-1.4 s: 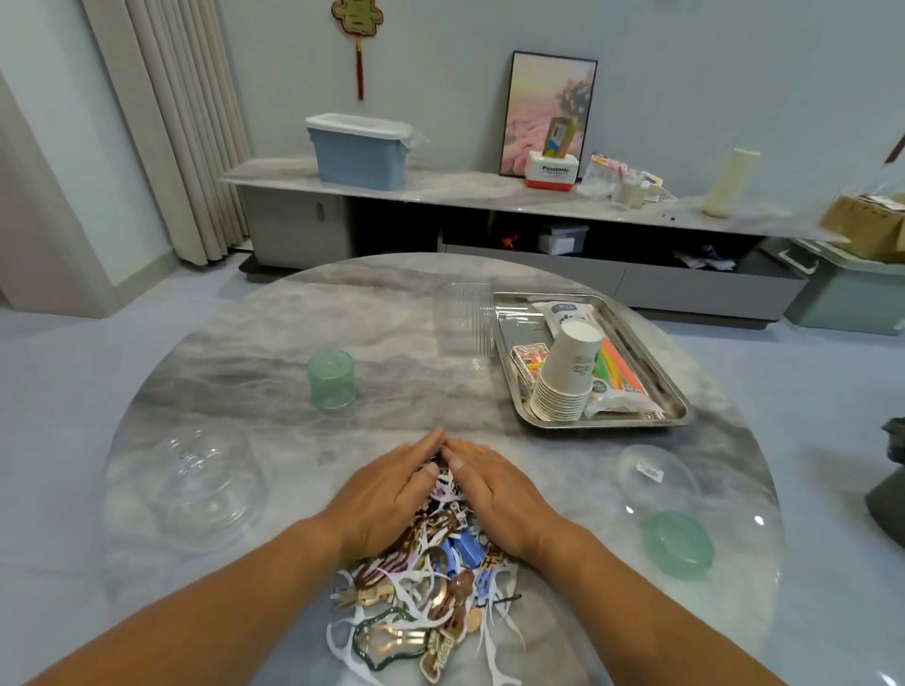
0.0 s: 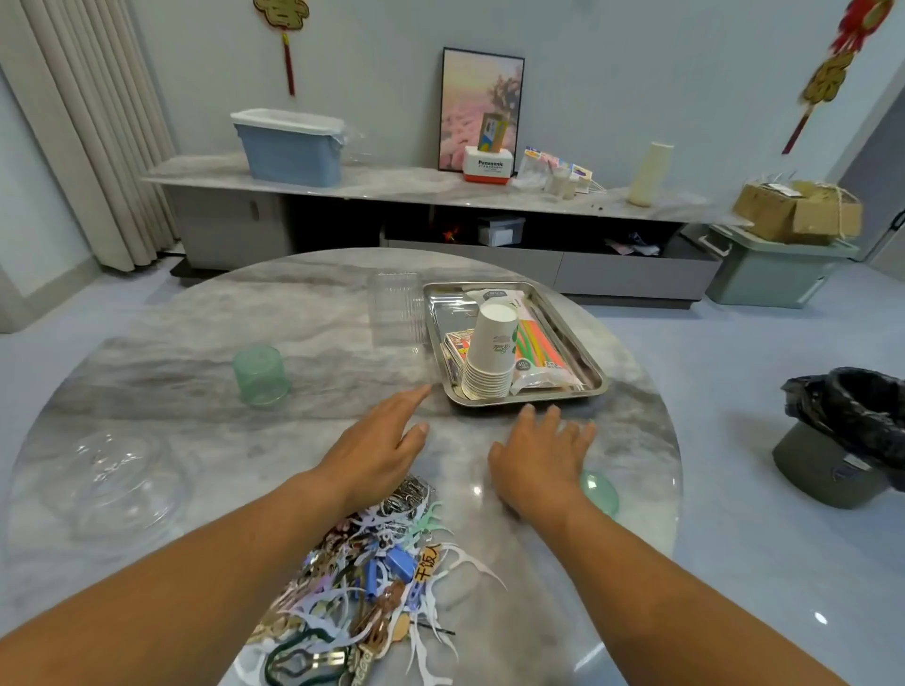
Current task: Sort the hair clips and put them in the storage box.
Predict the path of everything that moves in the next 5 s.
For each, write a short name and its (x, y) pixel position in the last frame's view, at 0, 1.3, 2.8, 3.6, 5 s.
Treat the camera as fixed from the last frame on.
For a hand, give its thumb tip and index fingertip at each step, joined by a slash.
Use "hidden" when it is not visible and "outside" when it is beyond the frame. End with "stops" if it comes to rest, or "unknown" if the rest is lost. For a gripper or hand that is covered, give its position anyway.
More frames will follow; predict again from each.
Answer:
clear ribbed storage box: (396, 307) (396, 327) (355, 395) (339, 406) (339, 406)
left hand: (426, 423)/(428, 382) (374, 272)/(355, 292) (307, 447)/(295, 392) (349, 527)/(360, 473) (289, 454)/(300, 403)
right hand: (502, 439)/(532, 405) (422, 392)/(437, 424) (406, 421)/(423, 346) (438, 578)/(411, 559) (361, 343)/(340, 344)

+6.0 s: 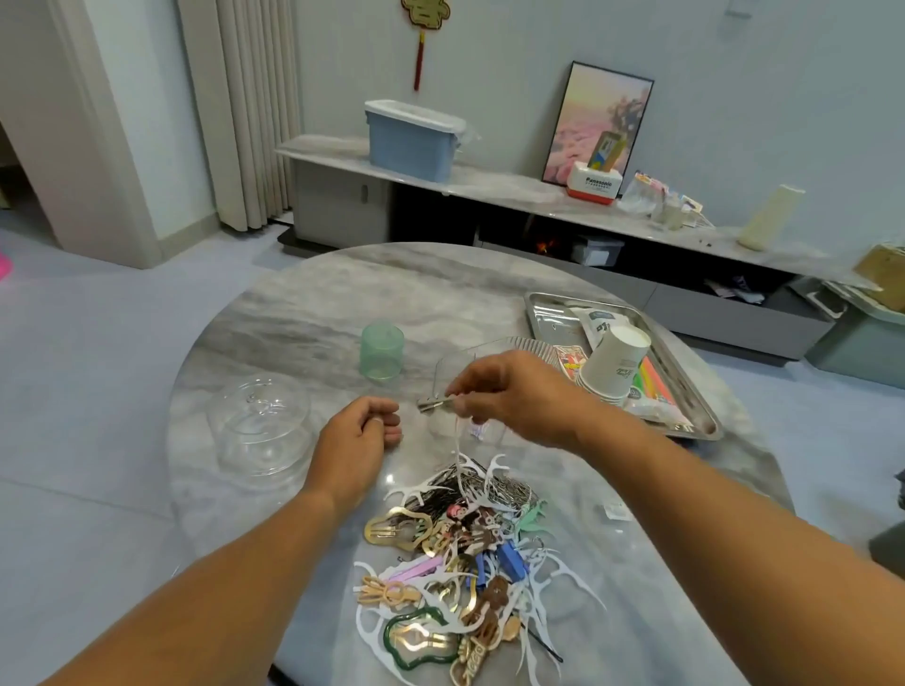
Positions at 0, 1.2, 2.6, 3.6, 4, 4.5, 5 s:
gold snap hair clip: (397, 530) (416, 534) (411, 346) (481, 419) stops
left hand: (373, 417)/(397, 411) (405, 546)/(397, 516) (410, 366)/(411, 349) (465, 500)/(457, 466) (476, 511)/(463, 488) (496, 567)/(498, 522) (487, 563)/(515, 538)
right hand: (454, 404)/(450, 403) (517, 553)/(510, 506) (484, 331)/(476, 347) (510, 448)/(511, 436) (535, 522)/(522, 503) (534, 518)/(531, 495) (538, 350)/(535, 352)

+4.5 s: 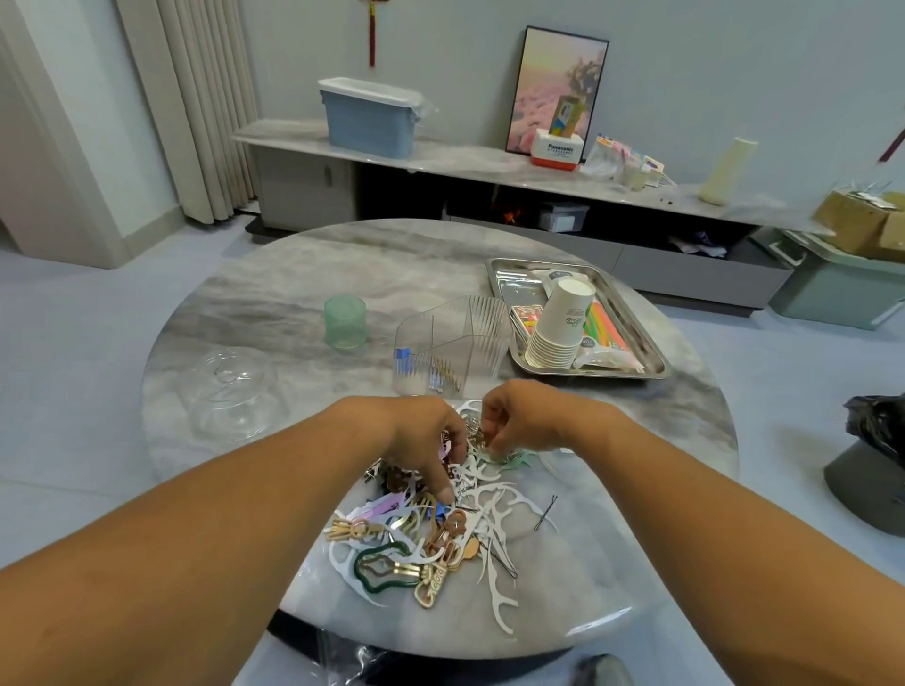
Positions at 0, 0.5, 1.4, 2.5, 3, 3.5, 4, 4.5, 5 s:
blue binder clip: (441, 511) (441, 511) (462, 497) (432, 311) (396, 295) (422, 361) hidden hidden hidden
brown hair clip: (450, 530) (450, 530) (450, 530) (450, 530) (450, 530) (450, 530) (439, 529) (458, 453) (454, 446)
gold outline hair clip: hidden hidden hidden (422, 482) (422, 482) (422, 482) (422, 482) (436, 484) (443, 472)
left hand: (456, 499)/(458, 462) (448, 497)/(474, 475) (463, 476)/(482, 480) (440, 317)/(428, 306) (399, 292)/(391, 282) (397, 314)/(394, 315) (406, 451)/(395, 438) (412, 482)/(407, 462) (412, 464)/(394, 442)
right hand: (493, 457)/(488, 437) (482, 302)/(481, 305) (468, 398)/(470, 396) (491, 436)/(489, 427) (466, 413)/(462, 411) (452, 470)/(439, 457) (458, 541)/(447, 516) (452, 481)/(439, 447) (457, 465)/(454, 447)

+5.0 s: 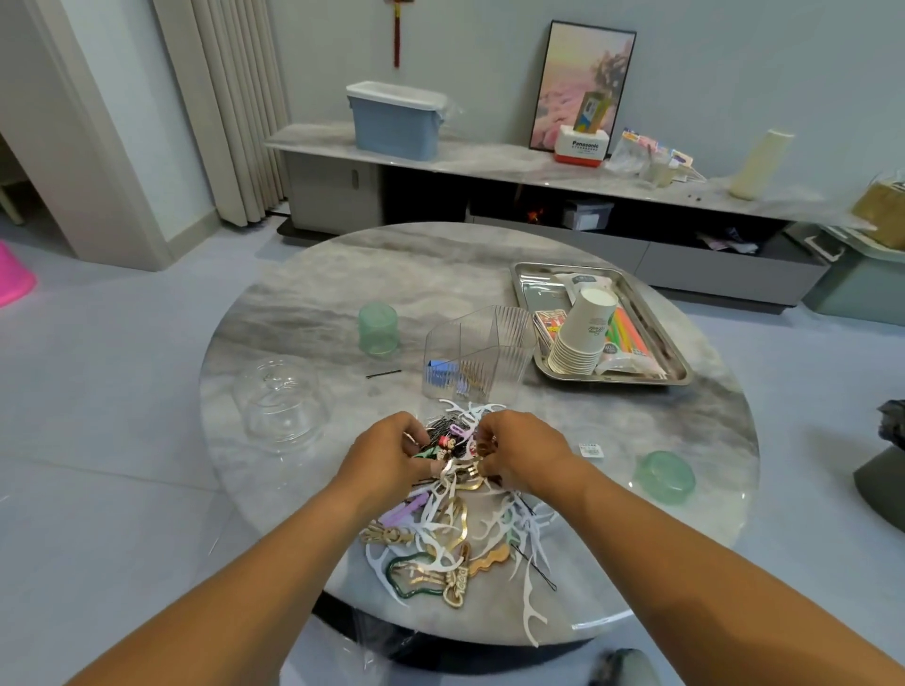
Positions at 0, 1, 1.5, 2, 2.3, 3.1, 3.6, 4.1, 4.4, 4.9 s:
brown hair clip: (481, 450) (497, 324) hidden hidden hidden hidden hidden hidden hidden hidden
gold outline hair clip: (470, 472) (485, 323) (477, 349) (477, 349) (477, 349) (477, 349) (477, 349) hidden hidden hidden
long lilac hair clip: (404, 511) (412, 444) (433, 363) (479, 377) stops
small pink hair clip: (458, 437) (458, 437) (458, 437) hidden hidden hidden (495, 439) (522, 309) (470, 340) (470, 340)
small red-decorated hair clip: (445, 443) (445, 443) (445, 443) (445, 443) (445, 443) (467, 454) (464, 379) (476, 318) (472, 352) hidden
left hand: (442, 466)/(426, 445) (411, 435)/(403, 438) (429, 366)/(412, 355) (446, 328)/(459, 324) (425, 447)/(419, 423) (469, 463)/(481, 428) (460, 382)/(450, 388) (466, 319)/(462, 326) (426, 339)/(445, 325) (451, 465)/(435, 433)
right hand: (483, 467)/(481, 451) (505, 305)/(500, 309) (491, 299)/(499, 312) (497, 365)/(495, 355) (479, 445)/(442, 420) (498, 431)/(485, 423) (492, 438)/(496, 430) (508, 312)/(511, 302) (497, 295)/(500, 282) (494, 454)/(481, 434)

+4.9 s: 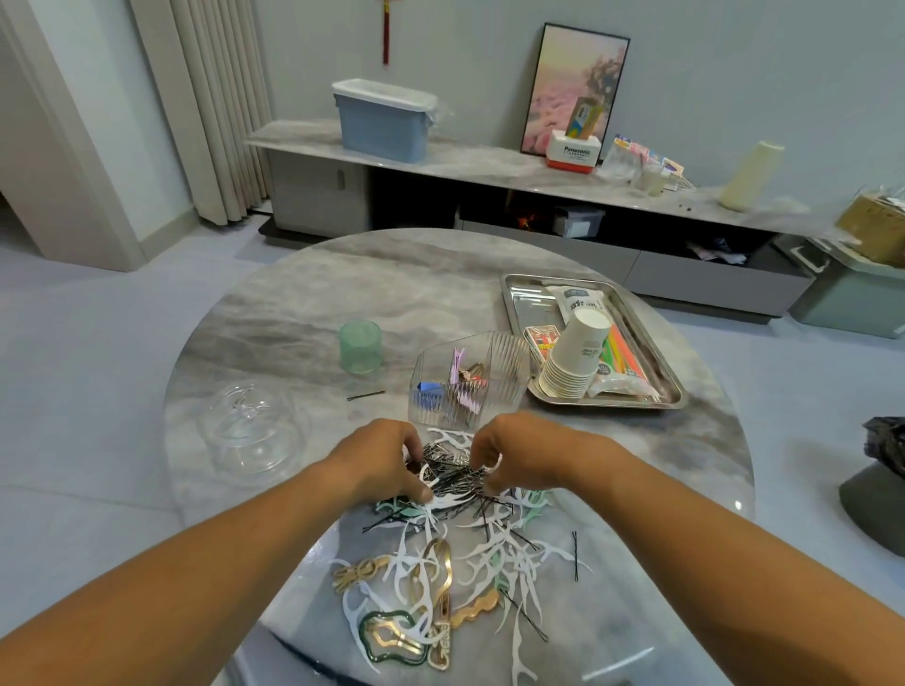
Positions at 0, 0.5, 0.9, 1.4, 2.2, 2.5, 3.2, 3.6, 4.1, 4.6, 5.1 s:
green-rimmed gold hair clip: (392, 638) (392, 638) (392, 638) (407, 581) (427, 554) (430, 561) (426, 489) (424, 450) (404, 446) (381, 449) (380, 452)
wavy tan hair clip: (475, 607) (475, 607) (475, 607) (483, 582) (479, 543) (479, 532) (496, 524) (498, 511) (501, 494) hidden hidden
long gold hair clip: (441, 587) (441, 587) (441, 587) (452, 562) (454, 543) (454, 543) (454, 543) (454, 543) (454, 543) (442, 532) (437, 524)
pile of floss picks and hairpins: (455, 521) (455, 521) (483, 533) (469, 504) (466, 501) (459, 488) (444, 498) stops
left hand: (436, 500)/(420, 463) (415, 450)/(410, 445) (472, 604)/(507, 514) (458, 528)/(469, 451) (433, 571)/(455, 474) (430, 569)/(432, 521) (446, 520)/(434, 506) (426, 449)/(427, 428) (406, 450)/(413, 426) (395, 447)/(400, 426) (391, 458)/(393, 427)
right hand: (483, 488)/(469, 465) (528, 471)/(508, 451) (540, 499)/(542, 481) (504, 616)/(503, 565) (504, 555)/(525, 501) (476, 560)/(467, 520) (509, 530)/(485, 496) (492, 503)/(476, 464) (492, 474)/(465, 468) (454, 531)/(466, 525) (458, 465)/(446, 474)

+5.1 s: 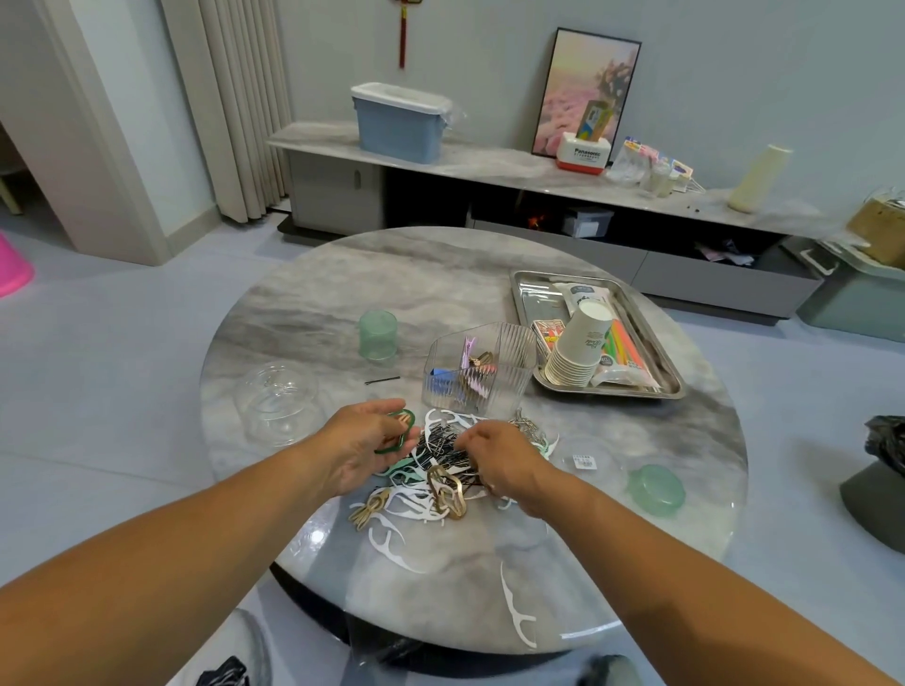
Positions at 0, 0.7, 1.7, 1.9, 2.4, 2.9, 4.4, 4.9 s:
green-rimmed gold hair clip: (396, 430) (408, 455) (432, 387) (438, 369) (470, 320) hidden hidden hidden
long gold hair clip: (448, 492) (438, 511) (465, 375) (458, 362) (469, 327) hidden hidden hidden
left hand: (406, 435)/(408, 407) (421, 457)/(427, 434) (396, 341)/(438, 363) (394, 333)/(447, 344) (413, 304)/(450, 325) (390, 377)/(400, 373) (385, 448)/(381, 438) (366, 415)/(392, 411)
right hand: (468, 443)/(456, 450) (428, 517)/(453, 498) (471, 366)/(485, 378) (451, 365)/(470, 370) (461, 316)/(475, 317) (498, 330)/(491, 335) (475, 473)/(463, 458) (381, 508)/(374, 496)

